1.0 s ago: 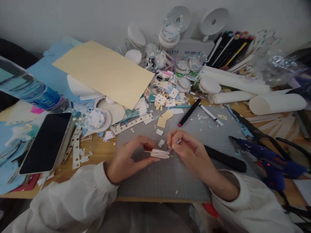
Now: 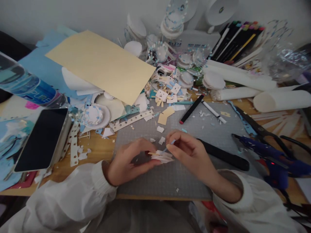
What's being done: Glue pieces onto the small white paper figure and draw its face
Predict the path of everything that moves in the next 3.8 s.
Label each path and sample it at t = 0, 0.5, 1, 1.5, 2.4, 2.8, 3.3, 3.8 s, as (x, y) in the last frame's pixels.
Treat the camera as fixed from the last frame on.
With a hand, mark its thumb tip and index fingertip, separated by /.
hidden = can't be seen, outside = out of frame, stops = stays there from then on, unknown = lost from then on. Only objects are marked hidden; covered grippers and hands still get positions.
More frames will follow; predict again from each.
small white paper figure with yellow limbs: (162, 157) (164, 161) (163, 163) (162, 166) (160, 166) (160, 162) (154, 154) (152, 152)
thin light blue paper strip: (171, 145) (170, 144) (163, 152) (163, 157) (162, 156) (163, 152) (171, 137) (153, 200)
left hand: (158, 165)/(157, 154) (160, 168)/(167, 160) (159, 171)/(166, 163) (159, 172)/(167, 164) (159, 171)/(167, 164) (156, 169)/(160, 153) (151, 148)/(153, 139) (149, 197)/(154, 205)
right hand: (167, 146)/(171, 148) (165, 146)/(170, 148) (172, 148)/(169, 154) (166, 159)/(166, 156) (166, 158)/(166, 152) (166, 154)/(168, 147) (170, 141)/(175, 137) (158, 202)/(156, 216)

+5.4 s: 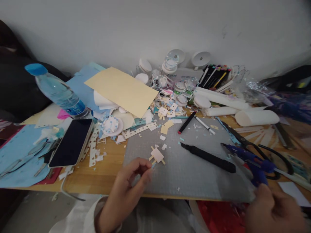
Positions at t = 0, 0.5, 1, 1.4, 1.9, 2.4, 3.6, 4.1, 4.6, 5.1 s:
thin light blue paper strip: (153, 166) (152, 139) (150, 138) (152, 139) (153, 141) (153, 143) (155, 141) (156, 147) (163, 165) (167, 167)
blue hot glue gun: (250, 158) (262, 159) (229, 121) (194, 138) (190, 141) (189, 141) (237, 143) (247, 155) stops
left hand: (151, 170)/(151, 170) (153, 142)/(151, 143) (151, 139)/(149, 142) (152, 142)/(151, 143) (154, 145)/(153, 146) (153, 145)/(153, 145) (156, 144)/(153, 147) (160, 151)/(154, 154) (165, 156)/(161, 164) (168, 162)/(164, 167)

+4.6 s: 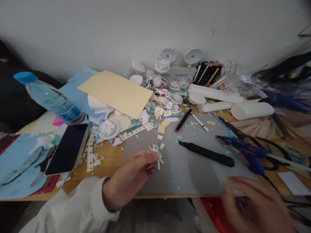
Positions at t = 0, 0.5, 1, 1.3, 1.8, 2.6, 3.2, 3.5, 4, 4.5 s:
thin light blue paper strip: (159, 164) (162, 167) (175, 138) (172, 137) (166, 140) (165, 143) (162, 146) (161, 146) (165, 148) (166, 151)
left hand: (160, 155)/(157, 164) (163, 161)/(160, 167) (156, 149)/(155, 141) (156, 154)/(156, 147) (155, 156)/(155, 150) (155, 156)/(154, 148) (156, 159)/(153, 150) (157, 159)/(156, 150) (157, 159)/(159, 150) (156, 159)/(161, 151)
right hand: (213, 184)/(213, 182) (174, 170)/(162, 169) (178, 136)/(176, 136) (173, 136)/(174, 136) (173, 136)/(176, 140) (170, 139)/(175, 144) (164, 144)/(170, 148) (164, 144)/(168, 148) (161, 151)/(163, 149) (160, 152)/(164, 153)

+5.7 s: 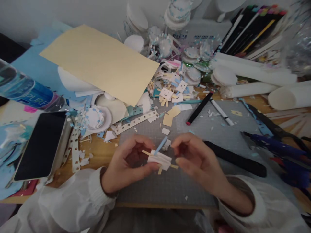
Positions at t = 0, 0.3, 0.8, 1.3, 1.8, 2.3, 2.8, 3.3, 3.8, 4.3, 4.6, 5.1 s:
small white paper figure with yellow limbs: (160, 160) (160, 157) (160, 158) (159, 161) (161, 159) (160, 167) (162, 171) (161, 164) (159, 182) (161, 181) (160, 165) (159, 151)
thin light blue paper strip: (161, 144) (159, 144) (159, 147) (157, 151) (159, 142) (157, 151) (159, 156) (159, 147) (165, 159) (163, 165) (162, 156) (158, 145)
left hand: (158, 169)/(155, 150) (158, 165)/(155, 149) (155, 162)/(155, 158) (156, 161)/(152, 161) (160, 167)/(157, 167) (157, 175)/(166, 174) (160, 176)/(156, 186) (158, 167)/(161, 173) (157, 176)/(157, 182) (159, 178)/(158, 182) (159, 167)/(160, 169) (158, 156)/(160, 154)
right hand: (174, 158)/(174, 151) (165, 164)/(164, 162) (162, 162)/(162, 160) (162, 163)/(164, 164) (164, 161)/(170, 161) (160, 173)/(165, 179) (160, 177)/(169, 187) (159, 170)/(165, 178) (178, 159)/(177, 148) (172, 166)/(172, 168) (168, 157)/(169, 164) (163, 155)/(160, 153)

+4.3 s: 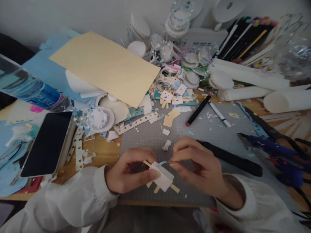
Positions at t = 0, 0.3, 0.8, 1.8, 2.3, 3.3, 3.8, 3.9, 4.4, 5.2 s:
small white paper figure with yellow limbs: (162, 177) (161, 162) (160, 150) (160, 158) (159, 159) (160, 164) (160, 167) (160, 165) (160, 163) (163, 165)
thin light blue paper strip: (164, 162) (163, 154) (159, 144) (158, 152) (158, 157) (158, 163) (159, 166) (159, 165) (158, 163) (160, 166)
blue hot glue gun: (280, 154) (280, 154) (280, 154) (280, 154) (280, 154) hidden hidden hidden (234, 134) (214, 148)
left hand: (160, 173)/(159, 178) (160, 165)/(161, 166) (159, 154)/(161, 152) (155, 153)/(156, 153) (158, 161)/(159, 153) (151, 167)/(157, 172) (151, 169)/(157, 172) (152, 168)/(157, 171) (153, 168)/(158, 168) (157, 171)/(162, 171)
right hand: (172, 164)/(172, 165) (169, 154)/(170, 162) (164, 154)/(161, 152) (165, 161)/(164, 157) (165, 163)/(164, 159) unknown

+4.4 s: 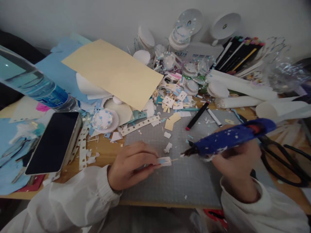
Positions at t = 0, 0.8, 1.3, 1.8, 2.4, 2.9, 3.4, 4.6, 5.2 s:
blue hot glue gun: (231, 137) (212, 150) (210, 149) (216, 156) (236, 154) (275, 157) (270, 153) stops
left hand: (158, 166)/(163, 165) (161, 169)/(166, 168) (160, 170)/(165, 169) (158, 172)/(163, 171) (158, 169)/(163, 168) (158, 165)/(160, 166) (158, 163)/(158, 164) (157, 164)/(165, 162) (157, 159)/(165, 159)
right hand: (205, 142)/(218, 139) (197, 150)/(204, 146) (198, 150)/(204, 146) (199, 150)/(206, 147) (206, 147)/(220, 145) (258, 161)/(277, 160) (256, 203)/(263, 199) (172, 162)/(169, 165) (172, 160)/(167, 159)

